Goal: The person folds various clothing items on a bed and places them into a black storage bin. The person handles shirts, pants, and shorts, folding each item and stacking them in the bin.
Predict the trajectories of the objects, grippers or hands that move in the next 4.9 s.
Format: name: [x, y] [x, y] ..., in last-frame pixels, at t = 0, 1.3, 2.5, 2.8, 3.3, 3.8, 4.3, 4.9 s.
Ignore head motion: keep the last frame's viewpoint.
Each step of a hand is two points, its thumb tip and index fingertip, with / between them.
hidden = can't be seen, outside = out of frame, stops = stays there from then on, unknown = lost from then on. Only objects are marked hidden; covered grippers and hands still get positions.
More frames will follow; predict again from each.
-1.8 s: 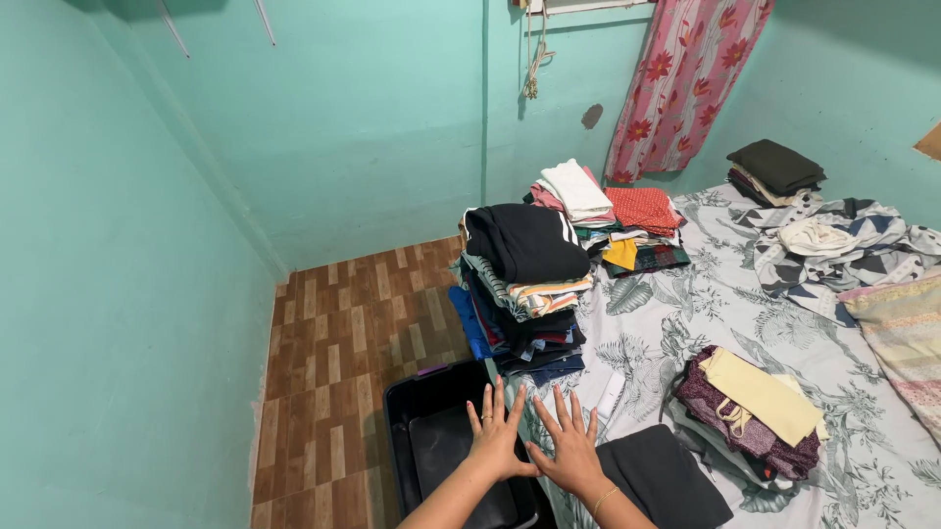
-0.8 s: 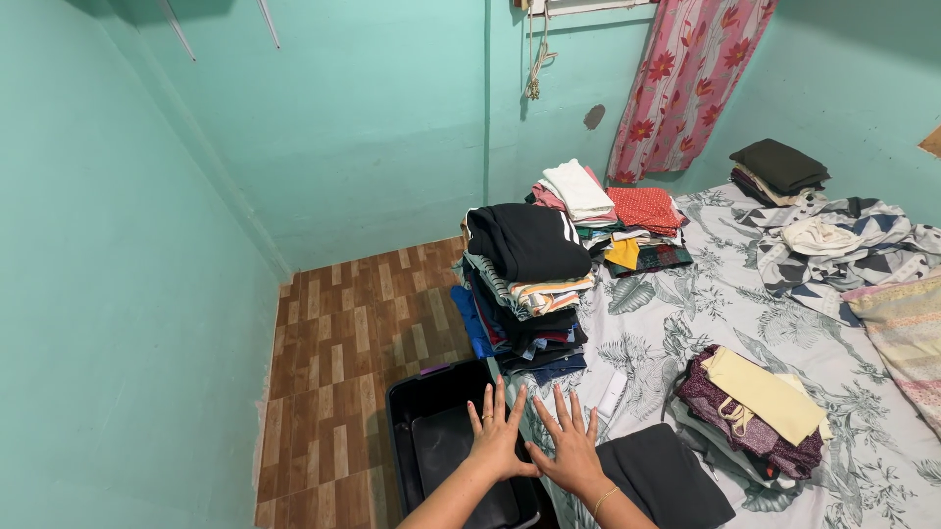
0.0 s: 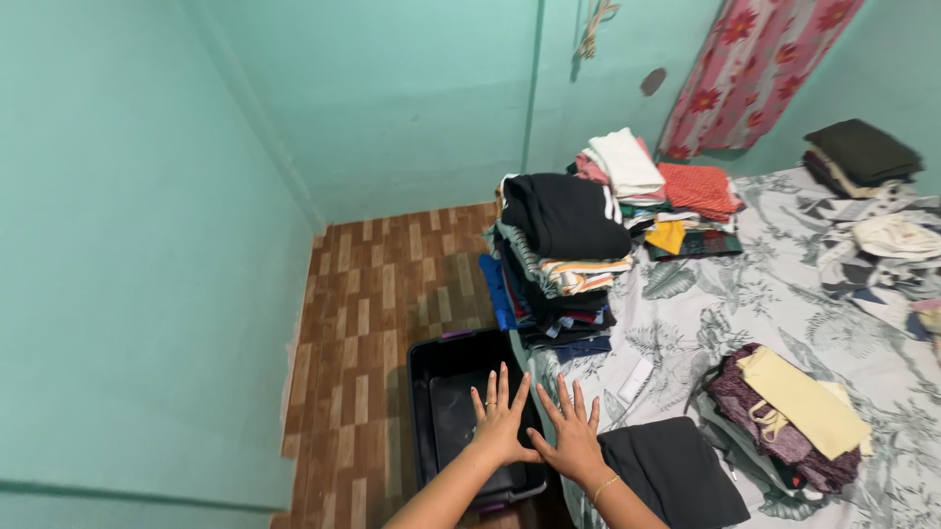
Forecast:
black plastic storage bin: [470, 417] [423, 458] [413, 466] [409, 496] outside outside outside outside
left hand: [539, 463]/[526, 373] outside/[400, 490] outside/[406, 495] outside/[400, 494] outside/[397, 500] outside outside outside
right hand: [530, 435]/[537, 385] [424, 500]/[457, 499] outside outside outside outside outside outside

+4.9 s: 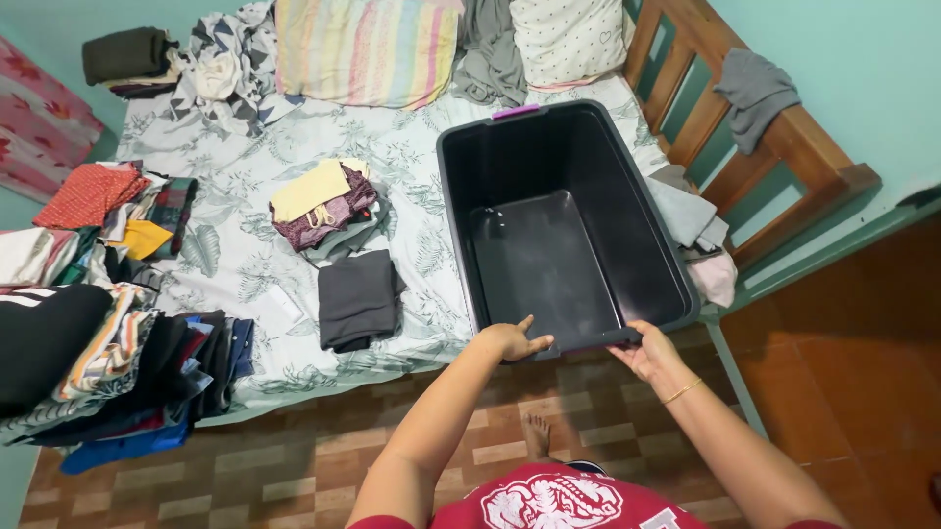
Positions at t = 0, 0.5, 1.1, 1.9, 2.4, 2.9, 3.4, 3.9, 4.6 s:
black plastic storage bin: [562, 232] [577, 232] [544, 213] stops
black garment with white stripes: [44, 341] [44, 341] [44, 341] [44, 341] [44, 341] [44, 341] [44, 341] outside outside
left hand: [551, 340]/[529, 314] [567, 333]/[544, 319] [562, 326]/[544, 297] [448, 336]/[423, 304] [336, 372]/[307, 347] [298, 361]/[268, 345] [149, 390]/[110, 379] [111, 394]/[78, 384] [116, 312]/[83, 289]
right hand: [632, 322]/[623, 324] [638, 320]/[629, 324] [586, 297]/[580, 286] [437, 324]/[428, 307] [336, 366]/[331, 348] [295, 361]/[291, 345] [212, 372]/[205, 364] [128, 373]/[132, 394] [206, 304]/[184, 316]

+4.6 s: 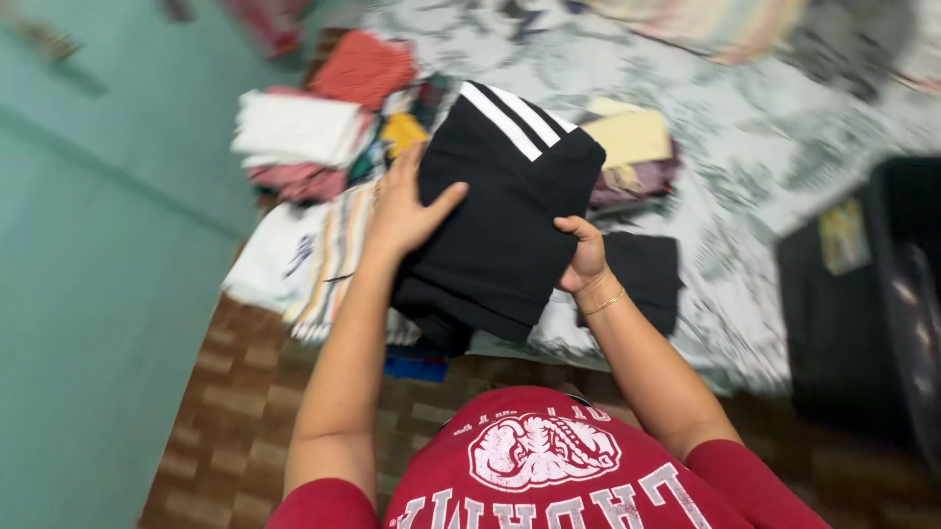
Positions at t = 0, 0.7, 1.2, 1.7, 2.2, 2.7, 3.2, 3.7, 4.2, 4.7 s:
black garment with white stripes: [497, 213] [753, 252] outside [792, 231] [634, 247] stops
left hand: [459, 193]/[412, 143] [621, 236]/[645, 258] [672, 187]/[638, 182] [680, 289]/[654, 248] [663, 310]/[672, 268] [667, 324]/[663, 292] [716, 318]/[699, 288] [733, 303]/[708, 271] [593, 291]/[557, 270] [451, 296]/[441, 287]
right hand: [560, 219]/[522, 222] [739, 269]/[707, 256] [835, 206]/[794, 200] [732, 272]/[709, 284] [690, 306]/[692, 301] [699, 305]/[713, 286] [720, 318]/[718, 300] [728, 288]/[720, 265] [608, 292]/[596, 270] [462, 283]/[450, 260]

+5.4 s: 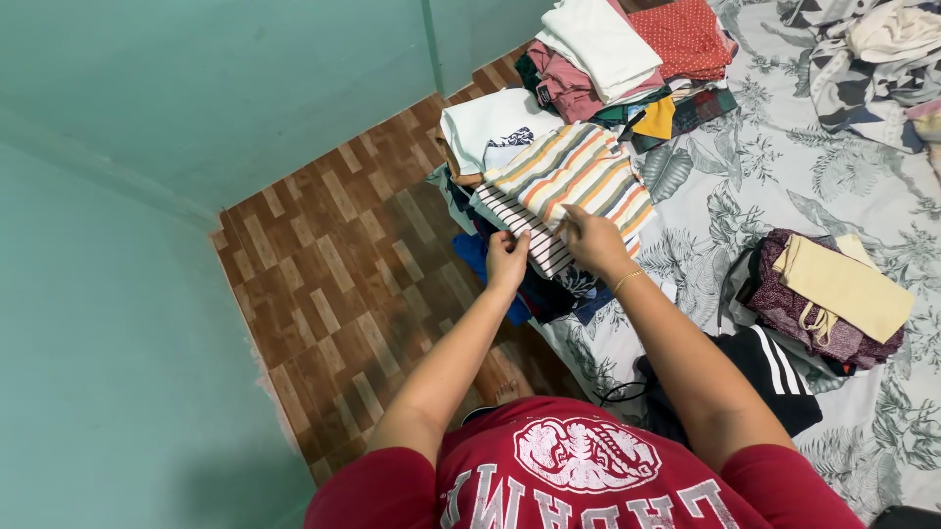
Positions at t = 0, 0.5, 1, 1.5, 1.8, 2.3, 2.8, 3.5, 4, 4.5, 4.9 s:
bundle of shirts with multicolor striped top: [576, 184] [572, 192] [566, 196] [593, 203] [687, 241] [704, 243] [569, 198] [562, 191] [574, 186] [571, 191] [581, 198]
left hand: [528, 232]/[516, 235] [534, 227]/[535, 225] [536, 207]/[535, 214] [597, 197]/[596, 190] [680, 216]/[687, 209] [686, 217]/[690, 204] [542, 227]/[532, 219] [549, 225]/[519, 224] [559, 203]/[522, 220] [552, 213]/[548, 220] [582, 208]/[561, 195]
right hand: [572, 225]/[564, 205] [541, 251]/[547, 208] [550, 276]/[544, 225] [667, 258]/[632, 263] [655, 276]/[680, 230] [759, 258]/[732, 230] [601, 246]/[592, 241] [567, 236]/[579, 208] [559, 252]/[589, 200] [554, 252]/[568, 215] [640, 252]/[632, 245]

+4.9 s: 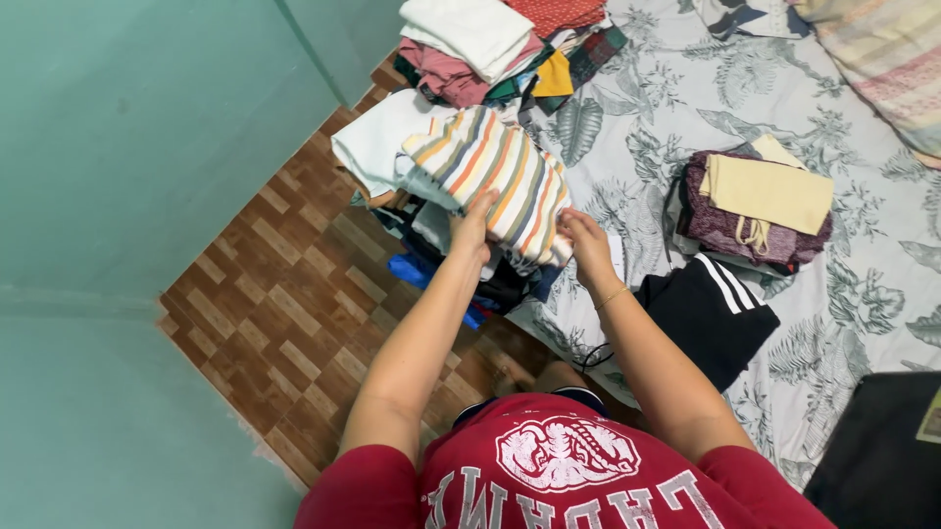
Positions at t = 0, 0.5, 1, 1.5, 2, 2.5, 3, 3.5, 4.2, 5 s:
bundle of shirts with multicolor striped top: [497, 179] [604, 142] [672, 65] [618, 167] [621, 152] stops
gray shirt with black sleeves and camo print: [435, 226] [435, 226] [435, 226] [435, 226] [435, 226] [435, 226] [435, 226] [501, 186] [485, 177] [499, 159]
left hand: [497, 194]/[475, 185] [600, 130]/[588, 135] [663, 75]/[659, 77] [599, 199]/[592, 207] [630, 169]/[627, 176] [447, 191]/[453, 187] [439, 221]/[419, 228] [455, 163]/[456, 177] [455, 172]/[464, 195] [498, 172]/[516, 177]
right hand: [568, 215]/[561, 209] [681, 161]/[644, 147] [753, 90]/[733, 77] [662, 227]/[648, 232] [620, 204]/[641, 189] [511, 208]/[530, 182] [448, 264]/[457, 213] [517, 186]/[513, 159] [487, 212]/[495, 177] [483, 208]/[499, 160]

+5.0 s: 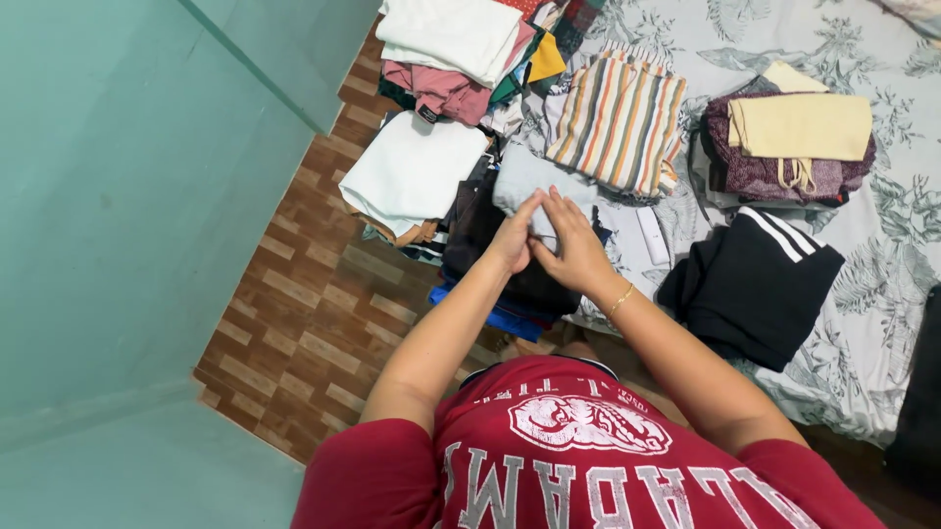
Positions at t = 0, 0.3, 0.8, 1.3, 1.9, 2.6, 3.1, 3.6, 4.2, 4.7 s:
gray shirt with black sleeves and camo print: [541, 191] [526, 221] [534, 214] [538, 213] [532, 219] [532, 225] [542, 229] [586, 293] stops
bundle of white and pink folded clothes: [450, 41] [450, 41] [450, 41] [450, 41] [453, 46] [458, 58] [476, 41] [527, 105] [526, 205] [523, 215]
left hand: [534, 195]/[550, 192] [507, 241]/[514, 239] [515, 224]/[517, 215] [517, 238]/[517, 234] [514, 246]/[509, 244] [512, 256]/[509, 254] [501, 257]/[490, 262] [414, 208]/[443, 202] [460, 202]/[476, 195] [484, 201]/[474, 199]
right hand: [536, 244]/[542, 193] [521, 264]/[516, 238] [518, 83]/[515, 84] [504, 42]/[508, 49] [502, 43]/[522, 33] [495, 50]/[501, 64] [502, 11]/[491, 16] [588, 56]/[558, 49] [595, 168]/[572, 169] [569, 198]/[548, 205]

